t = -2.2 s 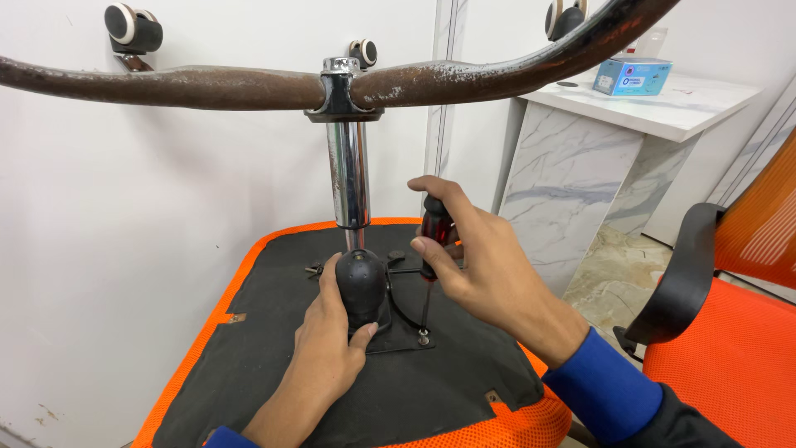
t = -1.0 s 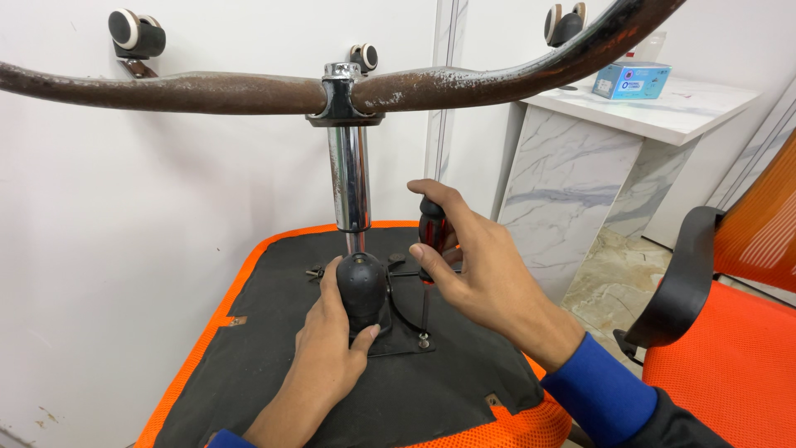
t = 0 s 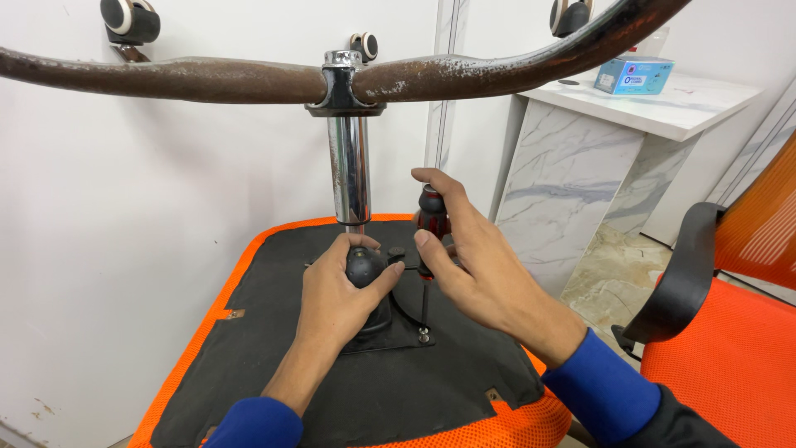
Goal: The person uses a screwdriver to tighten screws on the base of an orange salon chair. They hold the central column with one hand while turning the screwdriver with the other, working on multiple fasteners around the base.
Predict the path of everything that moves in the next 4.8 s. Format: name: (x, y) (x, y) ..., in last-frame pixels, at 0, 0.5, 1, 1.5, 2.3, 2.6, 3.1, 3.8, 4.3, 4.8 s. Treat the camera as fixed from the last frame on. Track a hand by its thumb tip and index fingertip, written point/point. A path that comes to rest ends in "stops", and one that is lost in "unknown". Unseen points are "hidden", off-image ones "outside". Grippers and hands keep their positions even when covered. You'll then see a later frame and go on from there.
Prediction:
left hand: (398, 271)/(374, 252) (384, 321)/(353, 248) (374, 329)/(341, 272) (385, 294)/(361, 264) (391, 262)/(372, 229) (388, 258)/(364, 236) (392, 275)/(388, 262) (400, 282)/(383, 236) (385, 266)/(370, 253) (391, 283)/(387, 251)

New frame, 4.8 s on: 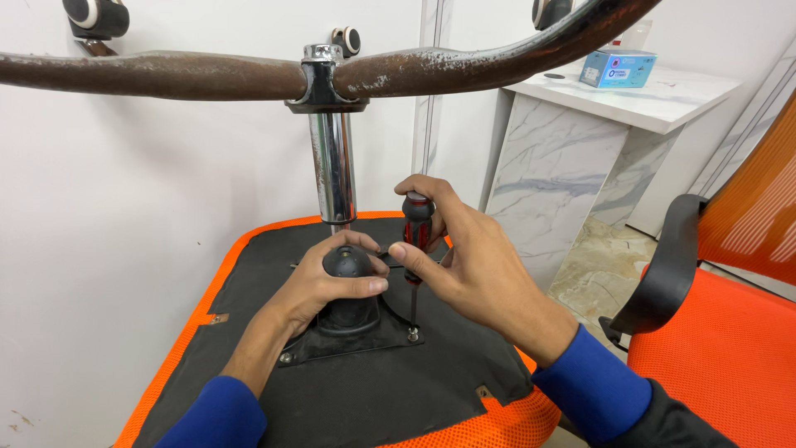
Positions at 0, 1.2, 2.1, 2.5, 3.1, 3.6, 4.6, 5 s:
left hand: (379, 284)/(375, 251) (380, 286)/(371, 264) (382, 283)/(373, 260) (382, 272)/(361, 252) (380, 271)/(367, 259) (383, 286)/(369, 239) (379, 299)/(379, 257) (378, 280)/(357, 264)
right hand: (394, 246)/(403, 180) (404, 249)/(404, 183) (395, 253)/(390, 181) (409, 240)/(399, 181) (387, 255)/(389, 186) (405, 241)/(408, 182) (422, 242)/(419, 180) (403, 243)/(406, 182)

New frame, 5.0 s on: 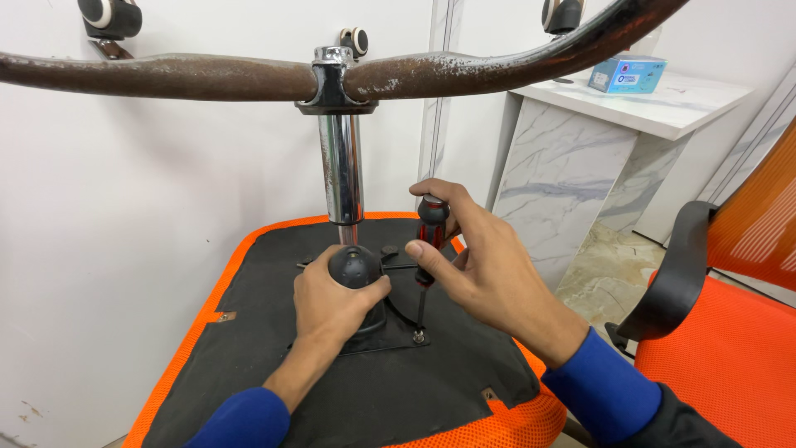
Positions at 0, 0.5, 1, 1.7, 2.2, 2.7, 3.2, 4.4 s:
left hand: (385, 282)/(364, 265) (390, 293)/(375, 233) (386, 271)/(366, 250) (389, 286)/(379, 264) (391, 288)/(376, 237) (383, 283)/(364, 264) (388, 290)/(385, 261) (398, 270)/(364, 265)
right hand: (411, 245)/(416, 184) (415, 249)/(420, 186) (406, 247)/(408, 190) (416, 250)/(424, 177) (414, 259)/(402, 197) (406, 250)/(413, 187) (420, 247)/(426, 176) (425, 234)/(431, 179)

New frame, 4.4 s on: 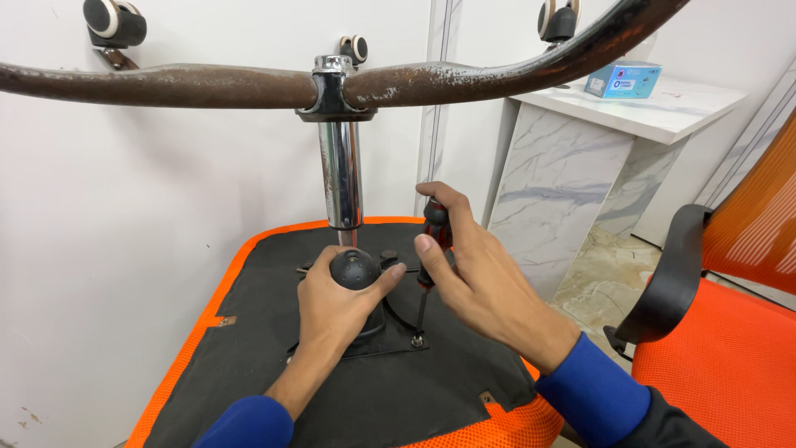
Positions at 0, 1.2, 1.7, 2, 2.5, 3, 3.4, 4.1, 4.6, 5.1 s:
red and black screwdriver: (432, 246) (423, 255) (425, 258) (419, 254) (421, 251) (416, 254) (420, 252) stops
left hand: (397, 273)/(363, 269) (383, 305)/(384, 250) (386, 279)/(361, 265) (382, 298)/(383, 258) (386, 274)/(364, 260) (384, 297)/(382, 275) (386, 278)/(363, 267) (384, 278)/(367, 265) (384, 297)/(382, 275) (391, 274)/(364, 269)
right hand: (423, 238)/(429, 184) (417, 246)/(415, 202) (403, 259)/(414, 204) (417, 266)/(406, 190) (417, 266)/(411, 189) (403, 266)/(397, 192) (414, 263)/(411, 190) (406, 263)/(406, 197) (407, 263)/(403, 195) (412, 256)/(413, 191)

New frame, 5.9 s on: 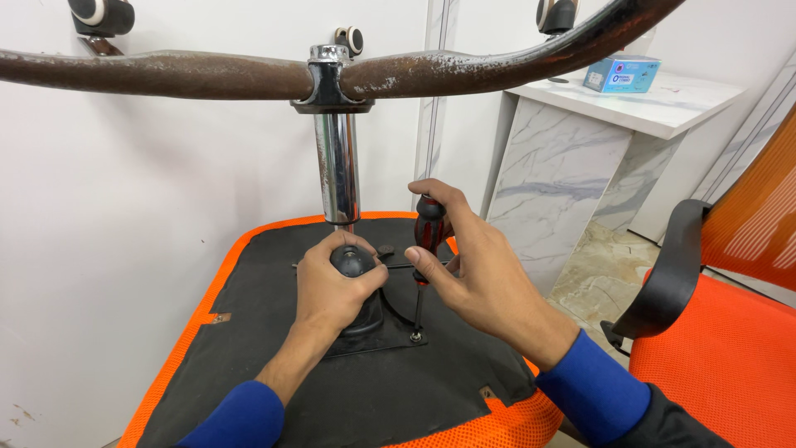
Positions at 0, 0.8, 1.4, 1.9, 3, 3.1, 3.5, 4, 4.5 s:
red and black screwdriver: (425, 245) (422, 246) (417, 249) (420, 249) (410, 248) (409, 246) (404, 246) (413, 247) (415, 246)
left hand: (381, 270)/(369, 257) (380, 282)/(376, 267) (383, 281)/(374, 262) (389, 309)/(339, 228) (358, 331)/(322, 278) stops
right hand: (409, 252)/(417, 181) (408, 255)/(411, 183) (398, 258)/(401, 188) (408, 255)/(408, 187) (397, 255)/(400, 190) (398, 254)/(396, 179) (393, 254)/(391, 182) (400, 254)/(403, 181) (407, 254)/(409, 179)

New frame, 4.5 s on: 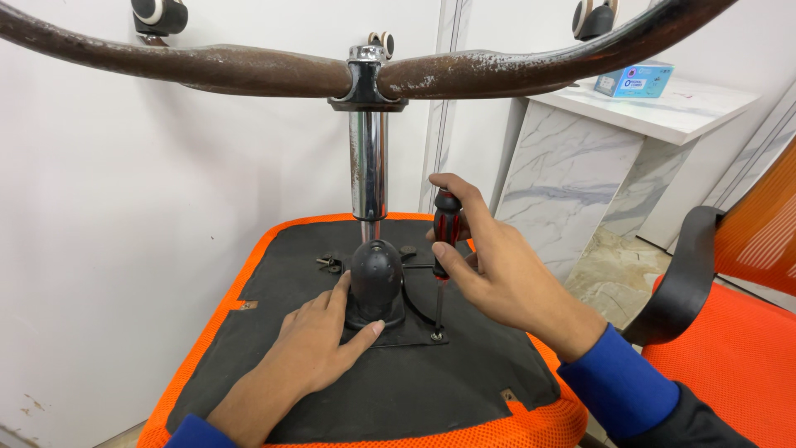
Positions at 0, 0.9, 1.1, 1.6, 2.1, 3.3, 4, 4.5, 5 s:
right hand: (436, 250)/(439, 176) (431, 245)/(430, 176) (425, 255)/(441, 201) (439, 236)/(442, 185) (434, 237)/(434, 174) (441, 235)/(444, 171) (441, 242)/(450, 189) (438, 238)/(439, 177) (437, 247)/(436, 183)

